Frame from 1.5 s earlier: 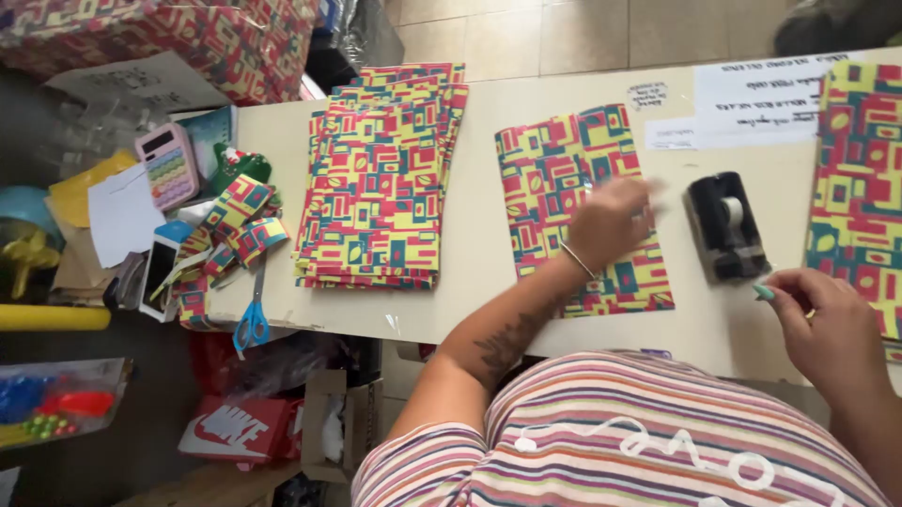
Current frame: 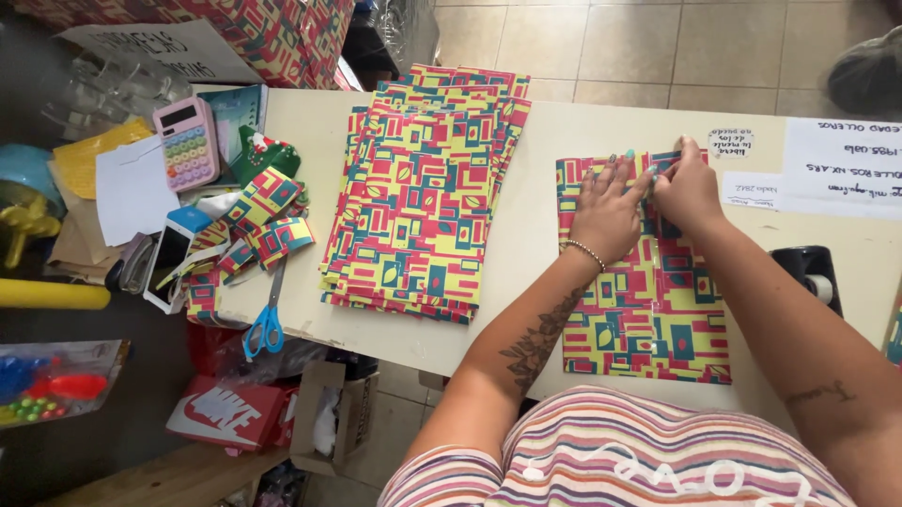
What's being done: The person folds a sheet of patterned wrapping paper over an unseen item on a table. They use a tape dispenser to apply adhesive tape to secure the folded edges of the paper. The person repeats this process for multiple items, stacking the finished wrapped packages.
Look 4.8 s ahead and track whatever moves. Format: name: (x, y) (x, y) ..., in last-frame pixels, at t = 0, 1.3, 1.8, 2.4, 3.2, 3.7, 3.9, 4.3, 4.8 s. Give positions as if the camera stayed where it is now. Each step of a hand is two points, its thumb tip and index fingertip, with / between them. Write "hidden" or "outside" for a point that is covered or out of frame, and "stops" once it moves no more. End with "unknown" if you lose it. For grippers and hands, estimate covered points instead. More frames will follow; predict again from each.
patterned wrapping paper bag: (643, 268) (899, 341) outside outside stops
patterned wrapping paper bag: (414, 204) (414, 204) (413, 214) (461, 232) (635, 250) (670, 252) (677, 284) (685, 294) (687, 286)
patterned wrapping paper bag: hidden hidden hidden hidden hidden (566, 249) (555, 210) (564, 210) (564, 210)
black tape dispenser: (810, 279) (810, 279) (810, 279) (810, 279) (810, 279) (810, 279) (810, 279) (810, 279) (847, 294)
left hand: (634, 208)/(652, 175) (623, 229)/(624, 183) (457, 334)/(464, 281) (535, 315)/(535, 303) (615, 401)/(595, 346) (569, 364)/(543, 320) (549, 329)/(516, 292) (760, 391)/(757, 368) (849, 360)/(829, 340)
right hand: (658, 181)/(682, 139) outside outside (811, 425)/outside (677, 398)/(667, 351) (759, 395)/(758, 362) (742, 444)/(734, 402) outside (876, 327)/(871, 334)

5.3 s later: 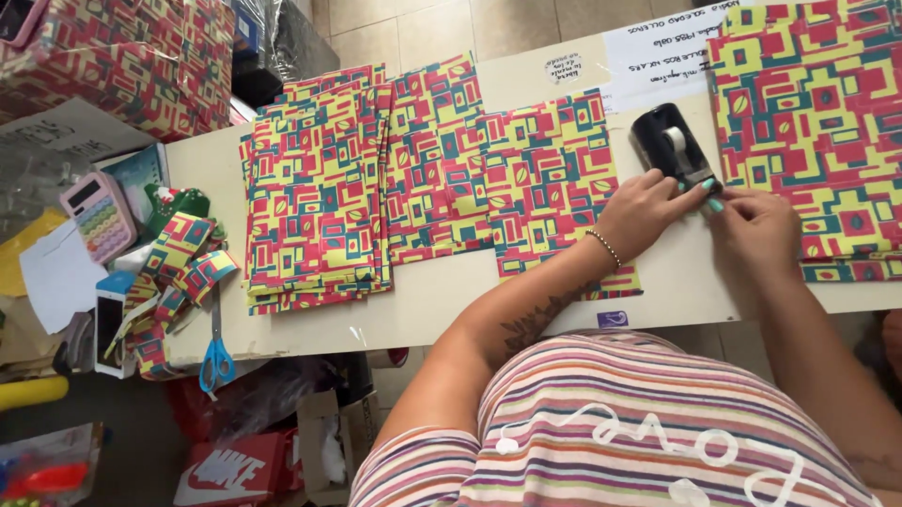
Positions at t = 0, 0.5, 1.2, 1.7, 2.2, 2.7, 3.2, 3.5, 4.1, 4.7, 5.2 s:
patterned wrapping paper bag: (554, 190) (558, 193) (566, 186) stops
left hand: (684, 200)/(709, 183) (567, 306)/(580, 229) (601, 276)/(593, 212) (604, 275)/(609, 224) (604, 275)/(604, 201) (646, 229)/(631, 208) (676, 206)/(691, 170) (676, 205)/(706, 187) (680, 197)/(686, 168) (594, 157)/(593, 162) (578, 160)/(570, 167)
right hand: (715, 205)/(717, 207) (677, 258)/(672, 238) (619, 233)/(645, 190) (613, 235)/(646, 191) (610, 217)/(641, 167) (716, 164)/(722, 157) (718, 203)/(723, 208) (717, 198)/(719, 205) (729, 209)/(737, 203) (608, 189)/(607, 188) (584, 189)/(585, 183)

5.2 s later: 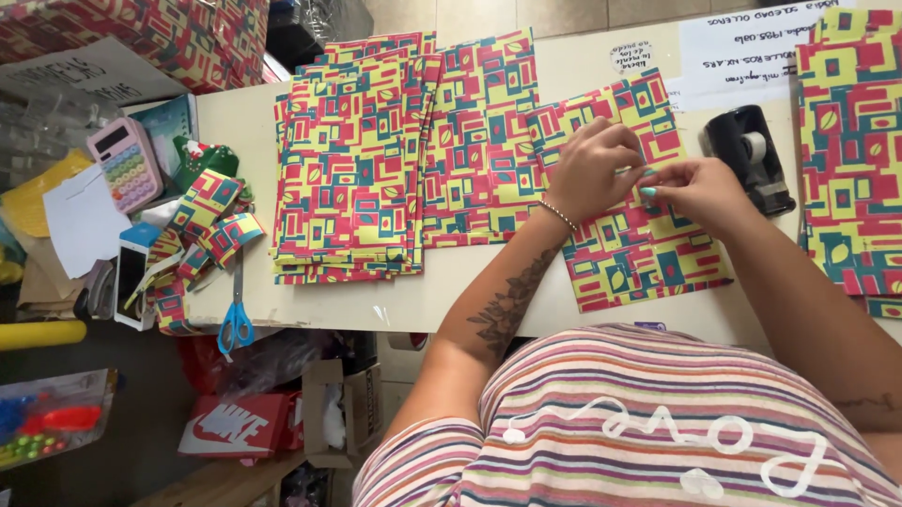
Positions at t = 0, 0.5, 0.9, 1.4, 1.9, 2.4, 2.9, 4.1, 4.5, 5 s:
left hand: (649, 164)/(638, 171) (638, 159)/(635, 161) (639, 158)/(637, 160) (632, 160)/(634, 145) (628, 153)/(635, 136) (634, 149)/(638, 142) (755, 220)/(762, 179) (738, 219)/(788, 199) (732, 198)/(736, 193) (633, 169)/(637, 156)
right hand: (644, 194)/(645, 188) (640, 202)/(667, 189) (643, 204)/(663, 188) (647, 211)/(665, 185) (634, 180)/(668, 177) (669, 214)/(698, 211) (768, 172)/(772, 192) (805, 222)/(803, 219) (735, 231)/(736, 226) (658, 191)/(652, 188)

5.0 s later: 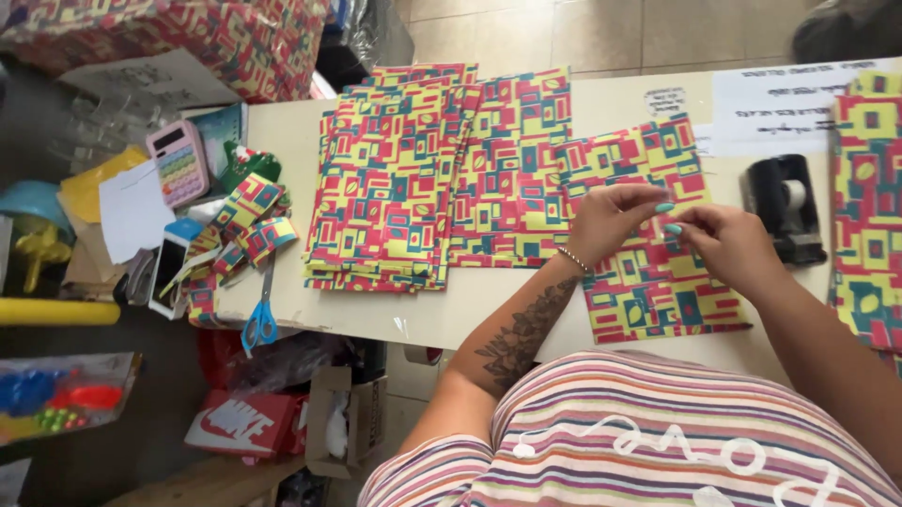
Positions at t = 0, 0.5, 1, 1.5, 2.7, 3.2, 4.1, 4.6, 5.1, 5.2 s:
patterned wrapping paper bag: (648, 230) (671, 207) (657, 216) (657, 216) (657, 216) (657, 216) (659, 269) (780, 245) outside outside
patterned wrapping paper bag: (507, 169) (522, 190) (518, 220) (518, 220) (527, 214) (529, 215) (522, 240) (595, 234) (624, 233) (624, 233)
left hand: (657, 205)/(661, 192) (535, 285)/(533, 254) (544, 289)/(548, 270) (549, 270)/(536, 244) (547, 264)/(541, 250) (552, 262)/(535, 238) (530, 329)/(535, 304) (599, 344)/(609, 309) (719, 316)/(717, 299) (781, 306)/(767, 288)
right hand: (680, 228)/(675, 225) (638, 237)/(635, 236) (570, 293)/(564, 285) (566, 281)/(575, 276) (557, 293)/(574, 279) (558, 284)/(593, 280) (670, 399)/(673, 372) unknown

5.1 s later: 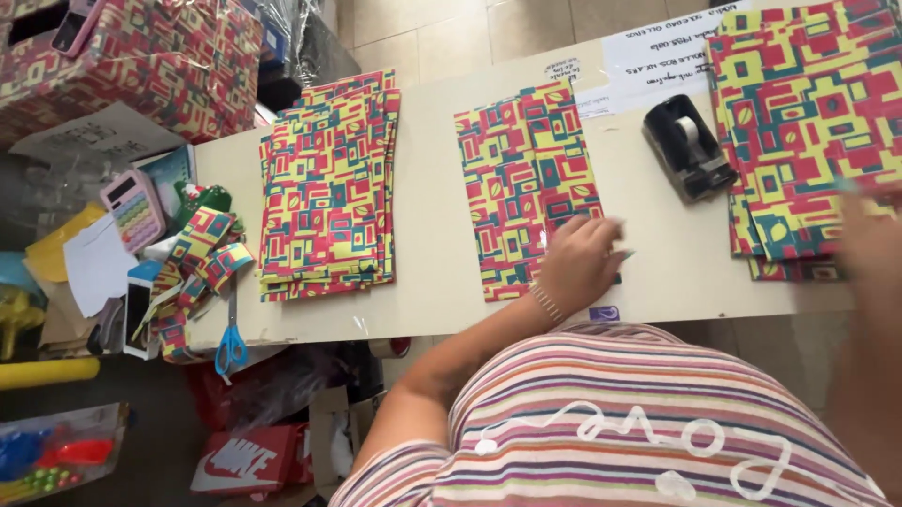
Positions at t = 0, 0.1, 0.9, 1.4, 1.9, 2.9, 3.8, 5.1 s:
patterned wrapping paper bag: (533, 190) (533, 190) (533, 190) (533, 190) (516, 194) (501, 191) (516, 191) (522, 189)
left hand: (628, 252)/(623, 236) (679, 230)/(663, 217) (686, 207)/(717, 181) (600, 202)/(607, 162) (541, 205)/(544, 169) (524, 210)/(493, 138) (515, 169)/(505, 136) (559, 247)/(563, 212)
right hand: (806, 189)/(836, 177) (759, 167)/(778, 164) (729, 195)/(725, 200) (710, 222)/(708, 222) (571, 189)/(561, 184) (529, 186)/(542, 146) (526, 191)/(547, 134) (555, 300)/(563, 228)

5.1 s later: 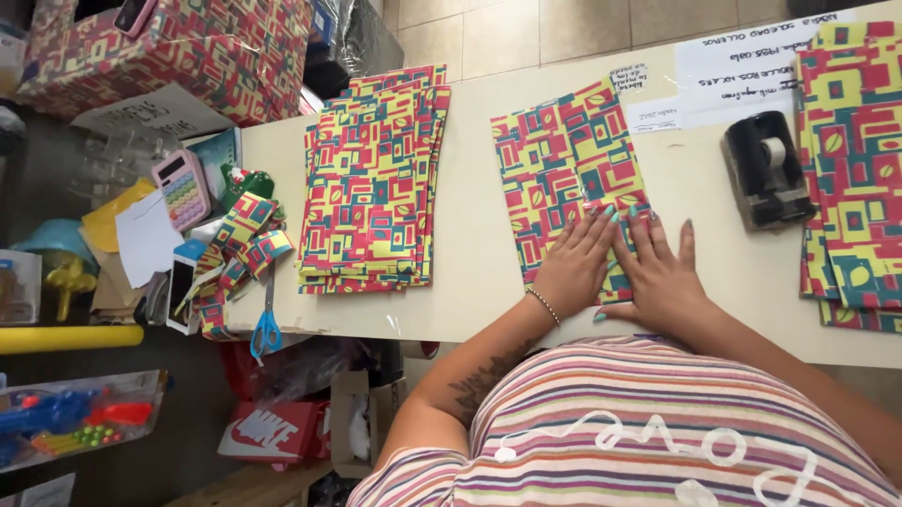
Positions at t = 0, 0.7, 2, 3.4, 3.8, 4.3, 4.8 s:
black tape dispenser: (767, 170) (756, 179) (705, 183) (668, 152) stops
left hand: (609, 260)/(617, 224) (648, 252)/(641, 225) (704, 230)/(735, 217) (590, 192)/(562, 129) (591, 194)/(568, 137) (588, 195)/(582, 160) (583, 192)/(581, 159)
right hand: (598, 313)/(614, 239) (754, 224)/(792, 186) (777, 239)/(769, 239) (580, 142)/(600, 126) (580, 141)/(603, 129) (584, 139)/(605, 149) (584, 92)/(600, 107)

